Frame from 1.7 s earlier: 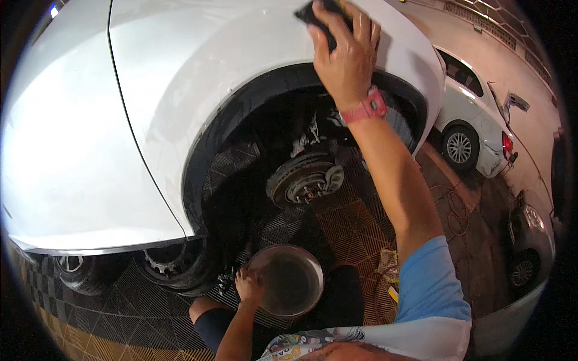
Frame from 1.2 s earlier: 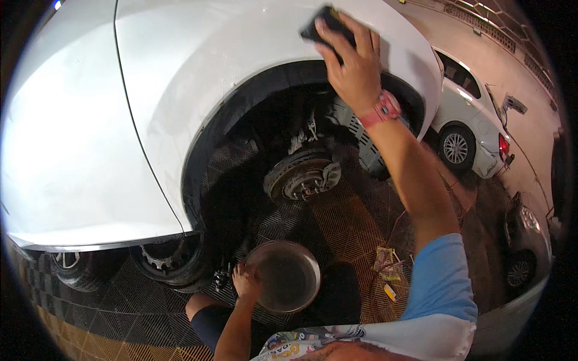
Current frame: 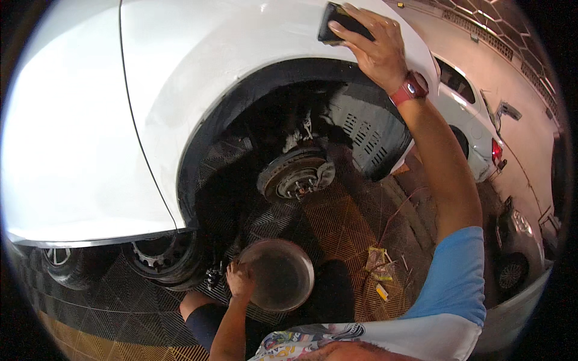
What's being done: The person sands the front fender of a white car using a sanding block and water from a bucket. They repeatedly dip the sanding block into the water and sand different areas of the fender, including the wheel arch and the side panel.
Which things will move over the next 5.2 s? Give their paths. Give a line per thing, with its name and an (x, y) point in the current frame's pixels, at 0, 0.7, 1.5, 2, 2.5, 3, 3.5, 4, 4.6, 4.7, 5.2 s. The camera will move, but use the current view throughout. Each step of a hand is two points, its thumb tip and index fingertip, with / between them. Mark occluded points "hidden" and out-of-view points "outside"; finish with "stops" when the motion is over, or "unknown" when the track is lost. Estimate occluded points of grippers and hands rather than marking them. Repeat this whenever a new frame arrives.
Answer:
black sanding block wrapped in sandpaper: (344, 25) (336, 25) (295, 23) (288, 38) (335, 43) (351, 42) (263, 269) (263, 281) (273, 262) (264, 244) (171, 27)
left hand: (249, 271)/(245, 263) (248, 274)/(244, 266) (246, 275)/(242, 267) (243, 275)/(239, 266) (250, 273)/(245, 265) (252, 270)/(249, 265) (253, 283)/(251, 283) (249, 284)/(248, 282) (266, 278)/(272, 264) (264, 273)/(269, 259) (249, 271)/(246, 255)
right hand: (347, 39)/(328, 27) (337, 40)/(319, 26) (300, 39)/(285, 21) (289, 56)/(277, 47) (335, 55)/(317, 47) (341, 38)/(338, 26) (263, 274)/(264, 264) (262, 289)/(260, 281) (274, 269)/(265, 255) (267, 251)/(255, 237) (169, 40)/(147, 13)

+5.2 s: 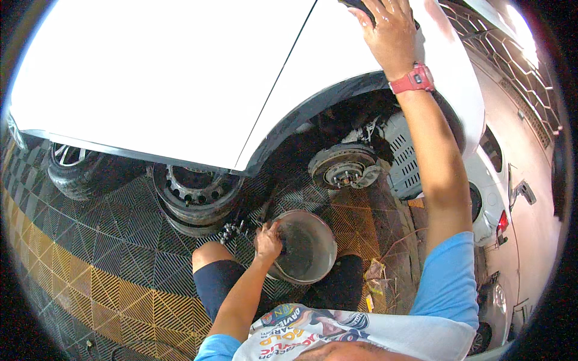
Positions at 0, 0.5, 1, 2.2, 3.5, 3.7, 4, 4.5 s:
black sanding block wrapped in sandpaper: (366, 6) (321, 43) (305, 103) (278, 253) (387, 101) (410, 98) (441, 110) (445, 98)
left hand: (276, 236)/(279, 220) (272, 241)/(278, 222) (275, 229)/(268, 213) (277, 241)/(271, 238) (362, 49)/(376, 78) (398, 60)/(392, 86) (410, 94)/(415, 105) (443, 86)/(407, 91)
right hand: (356, 13)/outside (322, 60)/(310, 42) (299, 123)/(297, 102) (300, 229)/(297, 240) (396, 73)/(369, 87) (414, 81)/(411, 87) (448, 79)/(435, 73) (457, 88)/(441, 75)

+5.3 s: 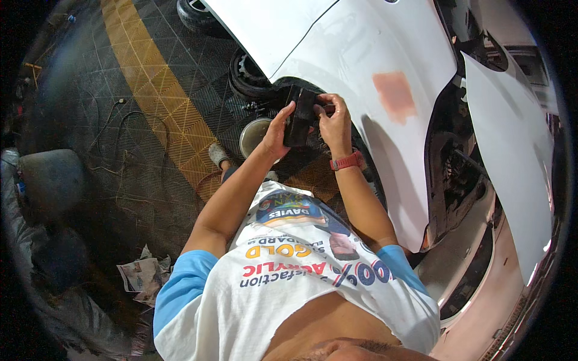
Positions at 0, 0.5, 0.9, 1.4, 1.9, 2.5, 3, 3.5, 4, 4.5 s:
black sanding block wrapped in sandpaper: (299, 116) (309, 75) (336, 28) (348, 49) (344, 61) (343, 52) (347, 56) (343, 67) (327, 26) (339, 56)
left hand: (289, 103)/(305, 105) (320, 78)/(304, 63) (350, 38)/(337, 14) (357, 51)/(347, 30) (355, 65)/(341, 50) (356, 53)/(341, 40) (361, 60)/(349, 44) (349, 76)/(355, 59) (337, 36)/(336, 17) (346, 65)/(346, 46)
right hand: (318, 106)/(322, 97) (377, 25)/(374, 11) (399, 16)/outside (398, 20)/outside unknown

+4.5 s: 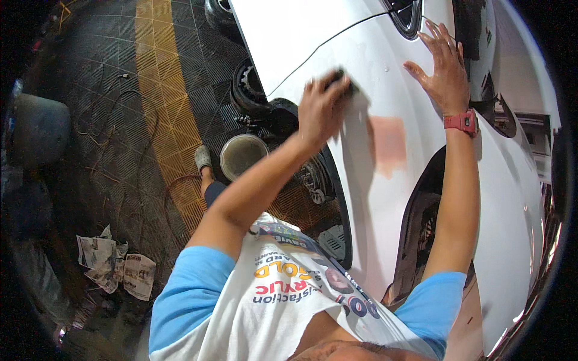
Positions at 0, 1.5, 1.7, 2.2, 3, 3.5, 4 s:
black sanding block wrapped in sandpaper: (338, 88) (360, 94) (349, 41) (347, 101) (328, 109) (314, 69) (325, 86)
left hand: (344, 100)/(349, 78) (359, 109)/(373, 91) (359, 48)/(358, 28) (358, 108)/(349, 86) (331, 94)/(317, 83) (320, 63)/(307, 57) (330, 83)/(317, 69)

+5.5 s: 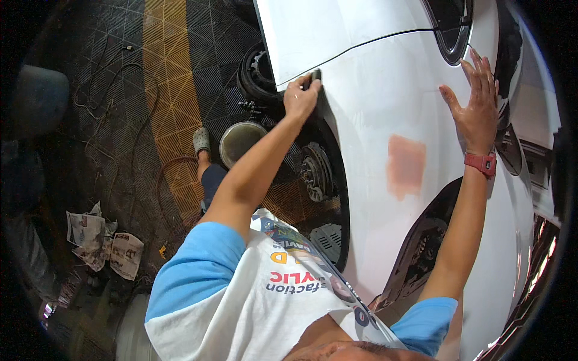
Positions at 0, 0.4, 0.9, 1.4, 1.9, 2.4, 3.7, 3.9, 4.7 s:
black sanding block wrapped in sandpaper: (312, 86) (327, 83) (347, 110) (332, 81) (345, 96) (340, 97) (345, 96) (341, 76) (380, 55)
left hand: (316, 81)/(309, 78) (335, 76)/(321, 70) (353, 93)/(338, 81) (339, 75)/(324, 67) (349, 81)/(333, 72) (347, 88)/(333, 75) (347, 83)/(334, 74) (348, 71)/(334, 59) (381, 76)/(389, 55)

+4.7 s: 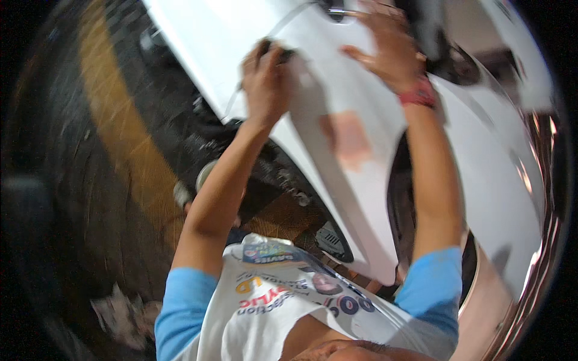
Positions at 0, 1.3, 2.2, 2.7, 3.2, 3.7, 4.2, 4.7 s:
black sanding block wrapped in sandpaper: (274, 56) (280, 104) (254, 68) (267, 99) (280, 108) (262, 57) (271, 65) (278, 101)
left hand: (284, 73)/(281, 51) (286, 102)/(284, 80) (268, 82)/(259, 62) (277, 91)/(257, 80) (295, 103)/(277, 88) (275, 66)/(268, 44) (280, 84)/(284, 58) (282, 105)/(287, 83)
right hand: (343, 46)/(352, 11) (327, 42)/(338, 13) (338, 42)/(346, 10) (337, 39)/(345, 6) stops

